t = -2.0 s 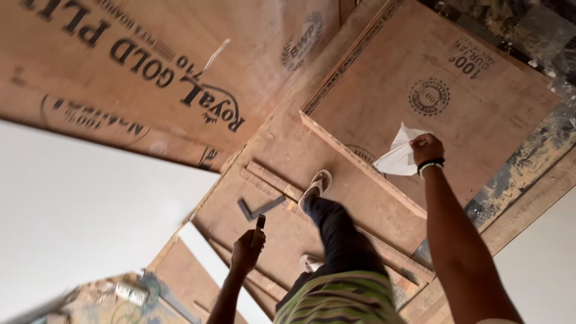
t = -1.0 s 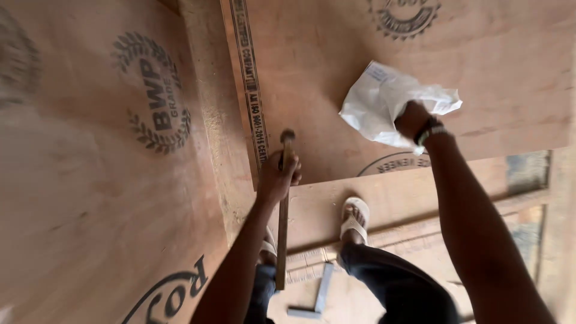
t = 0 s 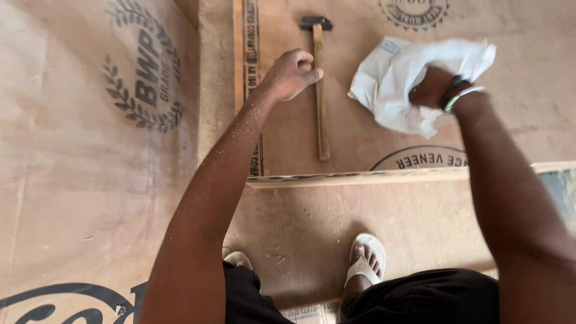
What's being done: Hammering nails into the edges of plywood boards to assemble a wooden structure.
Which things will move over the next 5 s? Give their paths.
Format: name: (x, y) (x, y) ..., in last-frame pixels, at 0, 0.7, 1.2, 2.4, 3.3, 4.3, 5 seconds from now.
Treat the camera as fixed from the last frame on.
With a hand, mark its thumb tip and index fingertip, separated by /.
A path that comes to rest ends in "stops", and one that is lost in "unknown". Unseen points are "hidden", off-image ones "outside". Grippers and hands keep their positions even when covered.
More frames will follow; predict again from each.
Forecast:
wooden-handled hammer: (320, 87) (320, 87) (320, 87) (320, 87) (366, 81) (326, 148) (318, 158)
bunch of nails: hidden (446, 99) (365, 100) hidden (268, 91) stops
single steel nail: hidden hidden hidden (277, 60) (245, 135) (241, 136) (238, 135)
left hand: (322, 71)/(308, 57) (296, 76)/(284, 62) (298, 81)/(289, 67) (280, 54)/(283, 51) (249, 140)/(252, 137) (244, 141)/(246, 136) (241, 140)/(244, 135)
right hand: (412, 96)/(410, 89) (446, 95)/(452, 89) (388, 103)/(381, 97) (305, 91)/(322, 93) (363, 128)/(355, 120) (349, 182)/(332, 168) (339, 188)/(332, 172)

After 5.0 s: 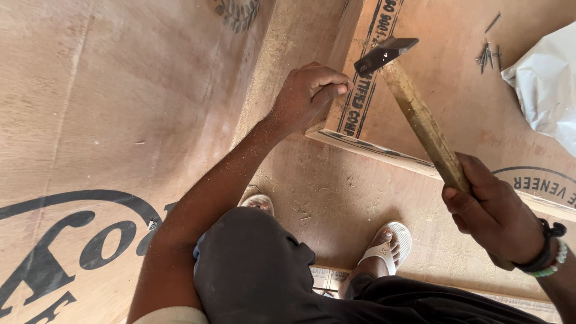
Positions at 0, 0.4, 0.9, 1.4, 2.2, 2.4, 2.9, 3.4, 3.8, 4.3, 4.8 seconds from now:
wooden-handled hammer: (435, 144) (426, 151) (425, 152) (437, 137) (457, 109) (457, 98) (448, 101) (463, 73) (455, 66) (465, 61) (453, 61)
single steel nail: (349, 84) (347, 85) (345, 86) (345, 85) (339, 98) (339, 98) hidden hidden hidden hidden hidden
left hand: (345, 89)/(348, 83) (346, 90)/(349, 84) (345, 90)/(346, 87) (342, 88)/(345, 83) (345, 151)/(326, 86) (341, 152)/(327, 101) (343, 147)/(335, 119) (346, 118)/(335, 108) (348, 124)/(333, 104) (351, 124)/(332, 105) (334, 109)/(326, 105)
right hand: (449, 192)/(441, 165) (439, 194)/(435, 175) (435, 195)/(432, 167) (451, 191)/(449, 163) (454, 143)/(446, 133) (453, 137)/(443, 121) (443, 138)/(437, 127) (444, 124)/(439, 108) (442, 113)/(439, 97) (453, 105)/(446, 91) (450, 95)/(443, 87)

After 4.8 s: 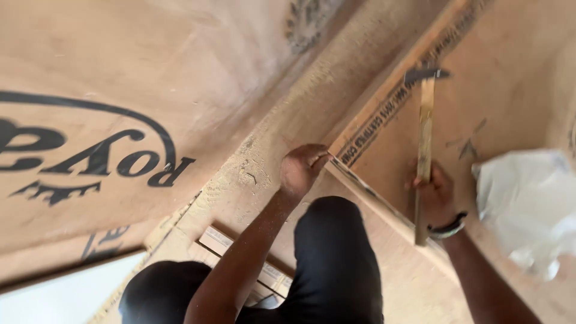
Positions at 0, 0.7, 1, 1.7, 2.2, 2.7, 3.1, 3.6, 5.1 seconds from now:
wooden-handled hammer: (425, 153) (435, 169) (430, 167) (402, 162) (357, 139) (360, 145) (351, 145) (348, 156) (371, 231)
left hand: (329, 152)/(324, 147) (333, 156)/(326, 145) (326, 157)/(320, 151) (323, 155)/(301, 129) (315, 153)/(303, 137) (314, 162)/(300, 142) (309, 161)/(296, 142) (305, 161)/(297, 140) (306, 170)/(302, 150)
right hand: (417, 176)/(414, 168) (413, 199)/(413, 186) (410, 197)/(409, 184) (419, 192)/(417, 156) (372, 162)/(374, 132) (374, 162)/(371, 140) (367, 168)/(367, 145) (356, 178)/(362, 158) (369, 245)/(361, 245)

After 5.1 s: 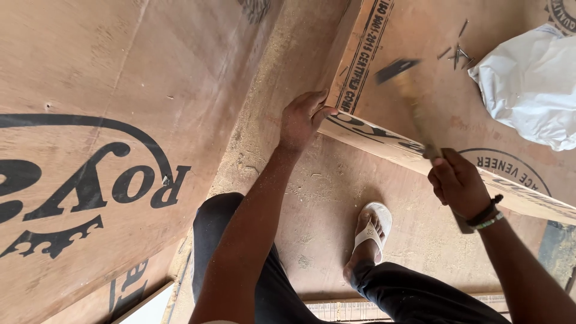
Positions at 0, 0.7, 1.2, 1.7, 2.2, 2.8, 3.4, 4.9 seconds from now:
wooden-handled hammer: (428, 144) (440, 144) (427, 145) (375, 129) (361, 139) (371, 148) (383, 135) (441, 96)
left hand: (337, 109)/(324, 91) (333, 113)/(322, 96) (331, 110)/(319, 93) (328, 112)/(310, 92) (336, 113)/(309, 80) (342, 116)/(317, 87) (344, 118)/(321, 89) (337, 115)/(313, 88)
right hand: (433, 158)/(422, 163) (449, 156)/(433, 164) (426, 164)/(421, 172) (368, 158)/(368, 153) (354, 164)/(359, 159) (392, 159)/(381, 151) (386, 156)/(374, 157) (394, 147)/(392, 134)

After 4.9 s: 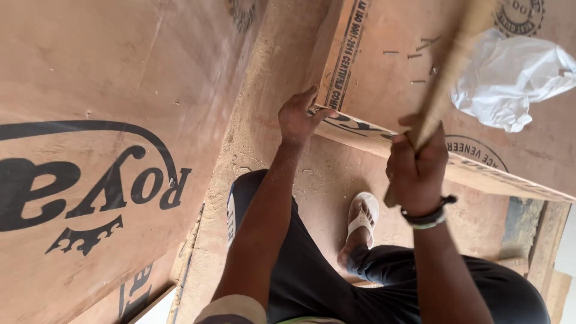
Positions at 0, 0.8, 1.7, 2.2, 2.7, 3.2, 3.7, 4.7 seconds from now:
wooden-handled hammer: (438, 95) (412, 96) (452, 68) (416, 93) (361, 136) (380, 122) (404, 103) (388, 139)
left hand: (336, 113)/(312, 85) (323, 104)/(316, 90) (330, 105)/(314, 73) (329, 100)/(318, 74) (330, 105)/(319, 81) (334, 102)/(321, 79) (335, 103)/(324, 81) (326, 102)/(324, 86)
right hand: (392, 143)/(390, 131) (397, 135)/(383, 133) (406, 119)/(409, 116) (382, 134)/(383, 130) (357, 158)/(356, 154) (376, 140)/(376, 144) (379, 131)/(378, 133) (383, 154)/(382, 161)

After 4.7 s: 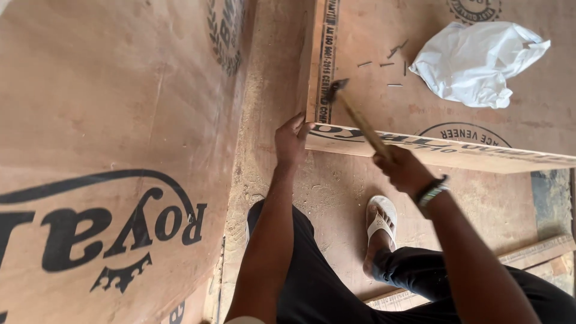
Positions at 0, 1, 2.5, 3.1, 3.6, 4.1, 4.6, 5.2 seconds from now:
wooden-handled hammer: (376, 144) (462, 190) (409, 189) (393, 184) (387, 185) (381, 177) (376, 165) (392, 137)
left hand: (312, 124)/(307, 111) (346, 112)/(340, 98) (320, 117)/(321, 113) (322, 119)/(322, 114) (322, 119)/(322, 116) (322, 120)/(321, 116) stops
right hand: (375, 159)/(376, 165) (455, 204)/(443, 201) (408, 207)/(398, 202) (392, 204)/(383, 201) (387, 204)/(378, 201) (380, 195)/(374, 192) (378, 180)/(376, 176) (395, 168)/(391, 159)

